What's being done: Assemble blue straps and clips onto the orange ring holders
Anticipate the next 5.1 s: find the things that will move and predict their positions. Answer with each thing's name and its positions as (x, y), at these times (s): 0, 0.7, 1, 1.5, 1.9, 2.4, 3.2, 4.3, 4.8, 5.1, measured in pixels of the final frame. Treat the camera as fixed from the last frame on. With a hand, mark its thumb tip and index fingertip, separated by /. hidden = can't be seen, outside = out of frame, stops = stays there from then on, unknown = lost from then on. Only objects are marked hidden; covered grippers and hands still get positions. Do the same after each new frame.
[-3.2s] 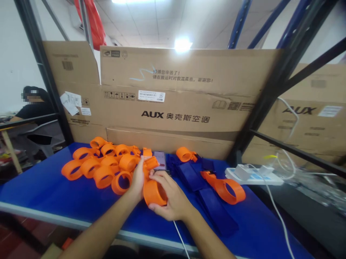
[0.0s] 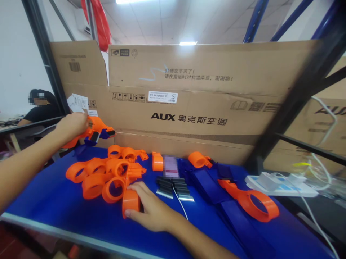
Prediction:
orange ring holder: (131, 199) (121, 205) stops
orange ring holder: (97, 127) (176, 167) (190, 169) (210, 169) (198, 175) (197, 179) (188, 187) (191, 190) (194, 219) (190, 211)
orange ring holder: (78, 138) (158, 173) (156, 184) (161, 218) (160, 215) (157, 207) (139, 239) (141, 193) stops
black clip with metal edge: hidden hidden hidden hidden hidden hidden hidden (207, 176) (182, 174) (180, 171)
black clip with metal edge: (95, 137) (165, 184) (165, 191) (169, 235) (175, 231) (169, 222) (160, 209) (149, 177) hidden hidden
left hand: (88, 121)/(84, 121) (156, 153)/(156, 154) (173, 157)/(164, 157) (181, 186)/(171, 184) (176, 183)/(172, 184) (160, 213)/(157, 189) outside/(143, 224) (154, 217)/(159, 197) (178, 173)/(183, 170) (177, 170)/(174, 163)
right hand: (128, 212)/(126, 189) (177, 185)/(186, 167) (205, 180)/(209, 168) (236, 185)/(239, 172) (222, 191)/(223, 175) (220, 194)/(221, 178) (208, 196)/(208, 181) (212, 172)/(197, 172) (191, 173)/(180, 174) (191, 173)/(186, 167)

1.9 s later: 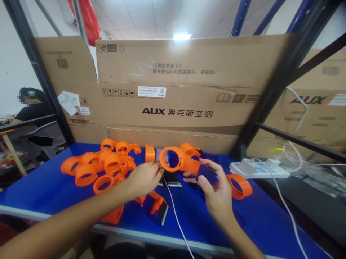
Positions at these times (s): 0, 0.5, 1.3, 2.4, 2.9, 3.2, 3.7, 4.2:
orange ring holder: (178, 160) (178, 163) (170, 171) (171, 173) (171, 196) (168, 190) (165, 196) (166, 199)
orange ring holder: (147, 196) (145, 191) (130, 219) (132, 181) stops
black clip with metal edge: hidden hidden hidden (189, 162) (170, 162) (169, 160) (164, 164) (164, 166)
black clip with metal edge: (163, 212) (158, 205) (150, 194) (140, 167) hidden hidden hidden hidden
left hand: (163, 170)/(161, 172) (148, 196)/(148, 177) (126, 243)/(133, 206) (143, 200)/(147, 182) (165, 162)/(171, 160) (165, 160)/(164, 153) (165, 164)/(165, 163) (167, 167)/(167, 165)
right hand: (199, 172)/(202, 160) (197, 175)/(200, 163) (188, 178)/(190, 166) (194, 158)/(182, 159) (177, 161)/(169, 163) (178, 161)/(174, 157) (171, 172)/(169, 160) (173, 175)/(169, 162)

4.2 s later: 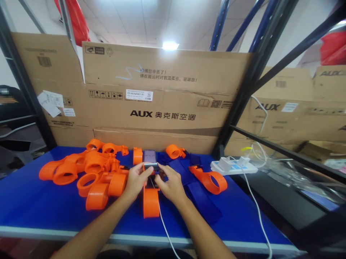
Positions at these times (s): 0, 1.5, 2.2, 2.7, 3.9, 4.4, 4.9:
orange ring holder: (151, 198) (152, 198) (149, 200) (149, 201) (147, 200) (147, 199) (140, 195)
black clip with metal edge: (150, 166) (148, 167) (152, 168) (149, 167) (151, 169) (154, 168) (161, 165)
left hand: (153, 167)/(153, 165) (154, 169)/(154, 165) (150, 165)/(153, 167) (152, 167)/(154, 168) (151, 166)/(152, 168) (150, 164)/(152, 169) (137, 157)/(147, 167)
right hand: (158, 174)/(155, 162) (159, 175)/(154, 165) (158, 176)/(156, 163) (157, 175)/(154, 164) (172, 157)/(171, 152) (155, 173)/(152, 166) (164, 167)/(162, 164)

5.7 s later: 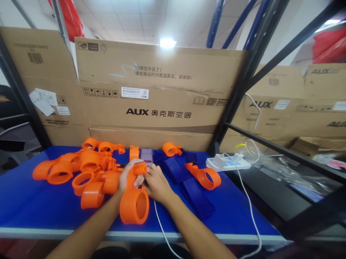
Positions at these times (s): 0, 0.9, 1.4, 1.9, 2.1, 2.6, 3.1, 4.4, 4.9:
orange ring holder: (135, 199) (145, 200) (139, 197) (144, 194) (146, 195) (152, 204) (131, 213) (124, 194) (124, 194)
orange ring holder: (112, 182) (112, 182) (112, 182) (112, 182) (112, 182) (111, 180) (94, 179) (157, 167) (162, 165)
left hand: (133, 160)/(142, 163) (148, 165)/(149, 167) (140, 161)/(143, 163) (141, 160)/(143, 163) (141, 158)/(145, 161) (122, 182)/(120, 173) (95, 164)/(100, 162) (105, 143)/(103, 139) (99, 147)/(92, 147)
right hand: (141, 181)/(139, 175) (153, 165)/(153, 167) (161, 169)/(161, 171) (157, 174)/(153, 169) (146, 216)/(144, 182) (155, 216)/(151, 186) (126, 230)/(128, 195) (158, 149)/(156, 148) (161, 147)/(159, 147)

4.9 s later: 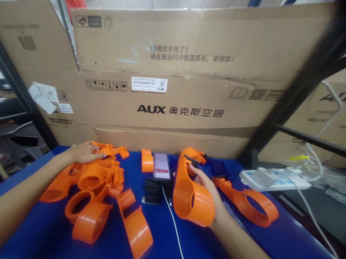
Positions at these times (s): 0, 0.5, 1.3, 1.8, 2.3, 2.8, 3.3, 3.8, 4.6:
orange ring holder: (135, 227) (135, 227) (116, 203) (107, 210) (97, 217) stops
orange ring holder: (192, 196) (178, 198) (187, 208) (185, 214) (180, 212) (169, 209) (171, 204) (174, 205) (151, 212)
black clip with metal edge: (192, 160) (180, 159) (186, 164) (182, 168) (178, 169) (167, 169) (167, 168) (167, 167) (151, 164)
blue strap: hidden hidden hidden hidden hidden (168, 191) (170, 190) (170, 193) (186, 171)
right hand: (186, 163)/(181, 160) (178, 163)/(172, 159) (185, 164)/(177, 161) (182, 171)/(174, 164) (179, 173)/(175, 166) (176, 179)/(185, 195) (175, 179)/(180, 192) (175, 179)/(180, 193) (192, 171)/(190, 159)

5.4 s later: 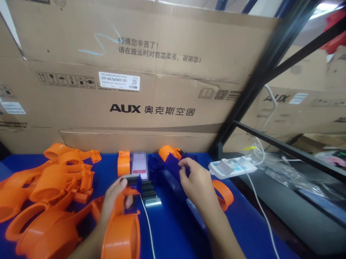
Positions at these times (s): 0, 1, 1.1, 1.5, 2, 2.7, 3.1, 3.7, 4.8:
orange ring holder: hidden (128, 232) (129, 231) (138, 227) (138, 230) (134, 223) (137, 225) (138, 230) (134, 232)
blue strap: (173, 165) (165, 199) (162, 208) hidden hidden hidden hidden hidden hidden
right hand: (183, 166)/(178, 165) (167, 175)/(168, 176) (160, 177)/(159, 179) (145, 189)/(143, 173) (147, 191)/(141, 176) (147, 189)/(140, 173) (148, 190)/(140, 174) (150, 192)/(142, 181) (146, 194)/(141, 180)

